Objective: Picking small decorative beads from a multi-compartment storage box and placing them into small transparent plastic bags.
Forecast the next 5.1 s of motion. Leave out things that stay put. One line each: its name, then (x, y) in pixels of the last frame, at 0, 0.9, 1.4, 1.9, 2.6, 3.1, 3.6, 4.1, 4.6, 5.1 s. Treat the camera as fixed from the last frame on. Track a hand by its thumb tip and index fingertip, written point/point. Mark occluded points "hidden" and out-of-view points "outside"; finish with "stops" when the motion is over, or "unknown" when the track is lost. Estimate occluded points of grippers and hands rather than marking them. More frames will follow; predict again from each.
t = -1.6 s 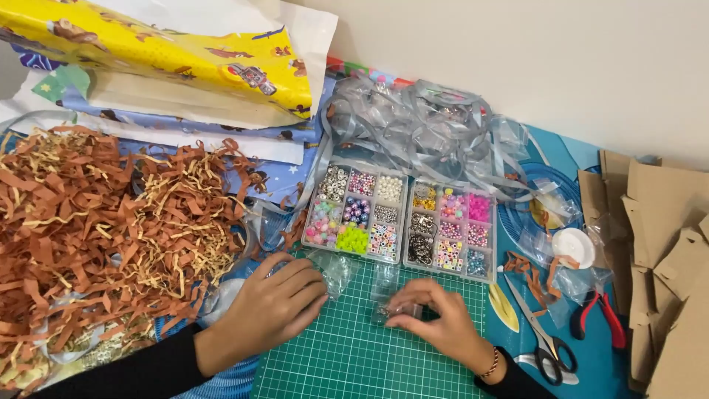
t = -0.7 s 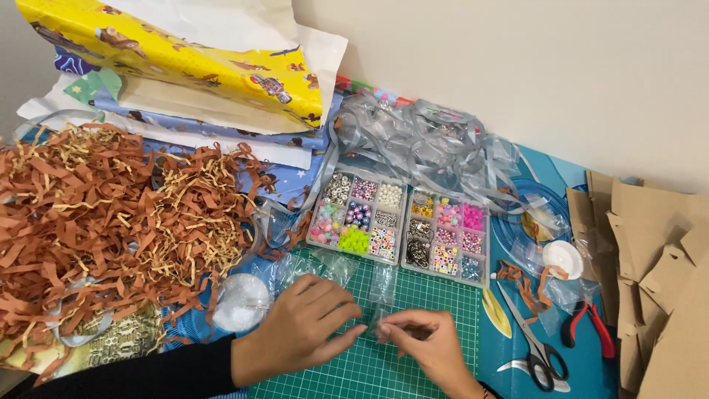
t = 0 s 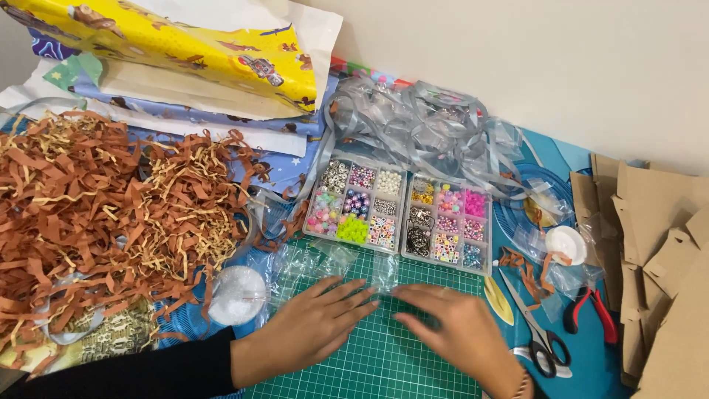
small clear bag for purple beads: (384, 272) (347, 349) (359, 329) (340, 333) (336, 289) (335, 276) (342, 278) (338, 275) (335, 269) (336, 266)
left hand: (353, 334)/(378, 304) (360, 383)/(379, 341) (364, 360)/(377, 311) (365, 351)/(370, 327) (357, 311)/(355, 280) (354, 291)/(355, 266) (356, 296)/(359, 265) (354, 294)/(359, 259) (348, 288)/(349, 254) (348, 284)/(350, 247)
right hand: (398, 320)/(393, 295) (378, 365)/(364, 351) (375, 340)/(370, 330) (360, 351)/(349, 338) (337, 234)/(332, 221) (362, 213)/(363, 202) (358, 209)/(363, 215) (356, 210)/(353, 201) (359, 204)/(359, 197) (357, 216)/(352, 210)

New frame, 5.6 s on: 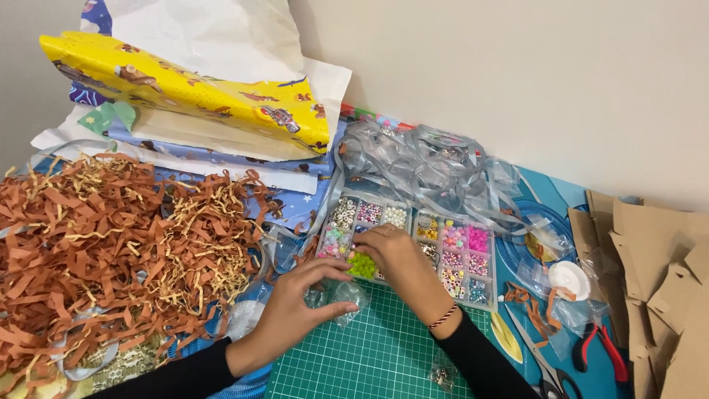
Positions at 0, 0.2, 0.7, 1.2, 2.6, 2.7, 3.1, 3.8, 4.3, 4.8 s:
round purple pearl bead: hidden hidden hidden hidden hidden hidden hidden hidden (380, 237) (364, 276)
left hand: (355, 306)/(352, 282) (355, 306)/(353, 280) (355, 306)/(353, 274) (356, 307)/(356, 275) (357, 312)/(359, 281) (357, 313)/(360, 284) (360, 313)/(364, 286) (364, 307)/(366, 281) (369, 306)/(368, 282) (367, 313)/(363, 279)
right hand: (357, 253)/(352, 241) (356, 250)/(354, 239) (355, 266)/(350, 255) (369, 244)/(361, 236) (372, 262)/(364, 246) (377, 242)/(374, 231) (367, 249)/(367, 234) (363, 248)/(362, 238) (375, 244)/(376, 233) (358, 287)/(355, 275)

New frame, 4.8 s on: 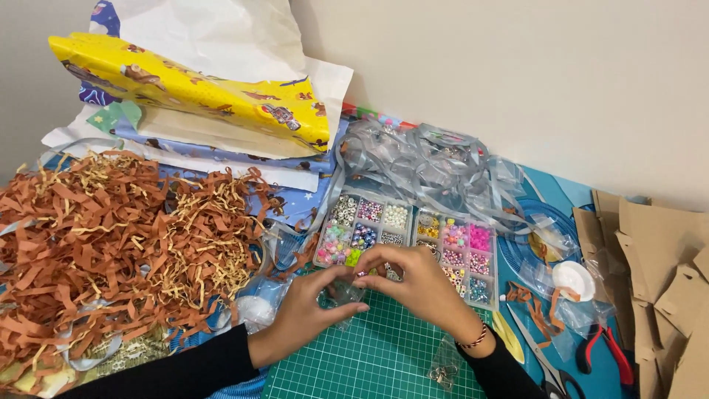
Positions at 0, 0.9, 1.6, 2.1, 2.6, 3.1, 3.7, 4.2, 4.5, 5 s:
round blue pearl bead: hidden hidden hidden hidden hidden hidden (361, 242) (359, 287) hidden hidden
left hand: (365, 310)/(362, 276) (364, 310)/(366, 286) (366, 308)/(367, 287) (365, 310)/(366, 287) (366, 311)/(367, 285) (364, 311)/(366, 284) (364, 311)/(364, 285) (365, 313)/(365, 279) (365, 316)/(369, 288) (366, 317)/(369, 290)
right hand: (355, 284)/(352, 272) (400, 234)/(389, 220) (362, 242)/(357, 235) (361, 240)/(359, 226) (357, 246)/(354, 227) (361, 236)/(357, 232) (358, 252)/(353, 239) (363, 296)/(347, 285) (364, 254)/(357, 250) (351, 257)/(335, 245)

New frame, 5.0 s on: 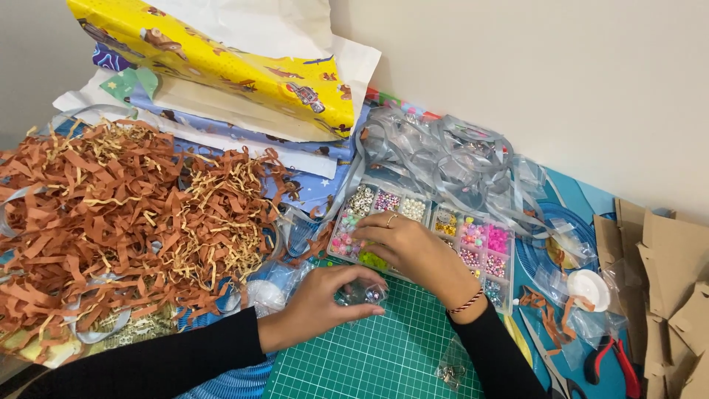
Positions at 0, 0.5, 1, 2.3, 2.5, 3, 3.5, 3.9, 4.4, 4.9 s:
round purple pearl bead: hidden hidden hidden hidden (376, 230) (379, 279) hidden hidden hidden hidden
left hand: (381, 312)/(384, 285) (381, 313)/(383, 285) (378, 313)/(383, 285) (382, 317)/(386, 289) (382, 316)/(386, 288) (382, 316)/(383, 282) (381, 313)/(385, 284) (380, 312)/(385, 286) (361, 275)/(369, 239) (355, 274)/(363, 239)
right hand: (367, 250)/(352, 236) (356, 242)/(353, 233) (466, 213)/(463, 203) (380, 234)/(379, 233) (379, 230)/(379, 226) (379, 288)/(372, 278) (388, 232)/(383, 230) (381, 230)/(377, 222) (377, 264)/(371, 257) (368, 283)/(365, 270)

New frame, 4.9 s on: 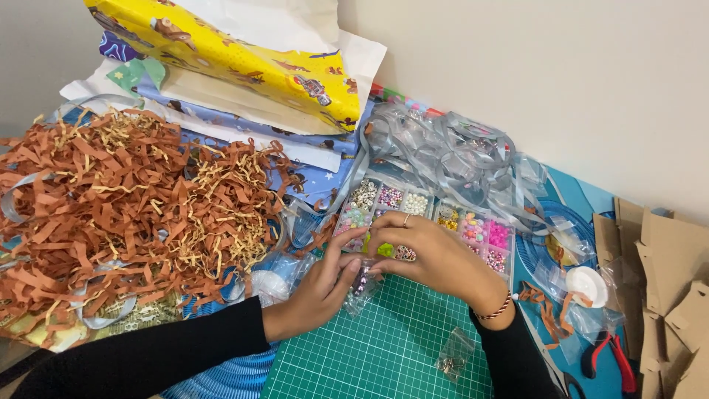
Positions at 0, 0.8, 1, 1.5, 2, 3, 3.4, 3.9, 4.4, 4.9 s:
small clear bag for purple beads: (361, 285) (363, 280) (365, 281) (371, 284) (378, 293) (378, 285) (385, 278) (385, 283) (378, 297) (375, 310)
left hand: (359, 263)/(367, 230) (373, 288)/(378, 248) (380, 305)/(387, 258) (380, 301)/(389, 277) (381, 287)/(392, 288) (376, 280)/(389, 290) (378, 280)/(384, 295) (383, 288)/(384, 293) (381, 284)/(378, 291) (381, 293)/(380, 300)
right hand: (371, 272)/(369, 260) (381, 279)/(378, 273) (385, 277)/(384, 270) (386, 282)/(379, 243) (385, 287)/(385, 286) (393, 271)/(392, 269) (402, 266)/(399, 266) (397, 275)/(397, 275) (391, 285)/(393, 286) (390, 298)/(392, 307)

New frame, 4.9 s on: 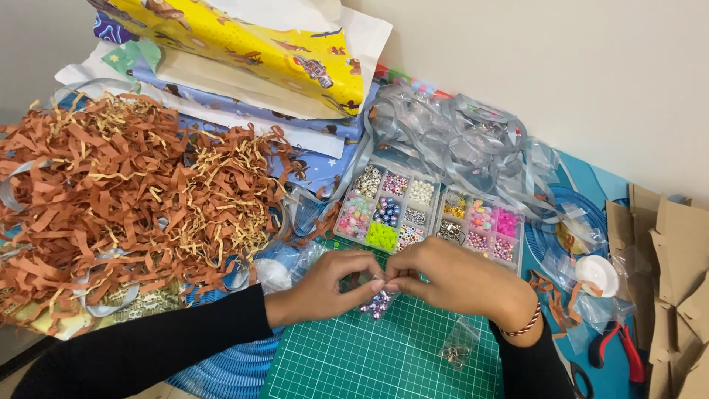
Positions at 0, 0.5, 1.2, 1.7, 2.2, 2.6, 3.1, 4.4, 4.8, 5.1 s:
small clear bag for purple beads: (377, 299) (376, 298) (427, 343) stops
small empty clear bag: hidden hidden (360, 281) (359, 281) (361, 274) (364, 285) (364, 291) stops
left hand: (383, 281)/(382, 289) (382, 280)/(378, 288) (349, 257)/(374, 247) (356, 258)/(366, 243) (380, 288)/(381, 253) (386, 310)/(390, 266) (384, 316)/(392, 276) (383, 315)/(396, 289) (383, 315)/(397, 288) (387, 312)/(393, 298)
right hand: (393, 287)/(394, 296) (382, 286)/(403, 294) (381, 289)/(387, 287) (379, 280)/(398, 298) (381, 285)/(389, 288) (408, 315)/(392, 289) (392, 327)/(374, 292) (385, 317)/(382, 299) (394, 318)/(379, 300) (476, 272)/(467, 250)

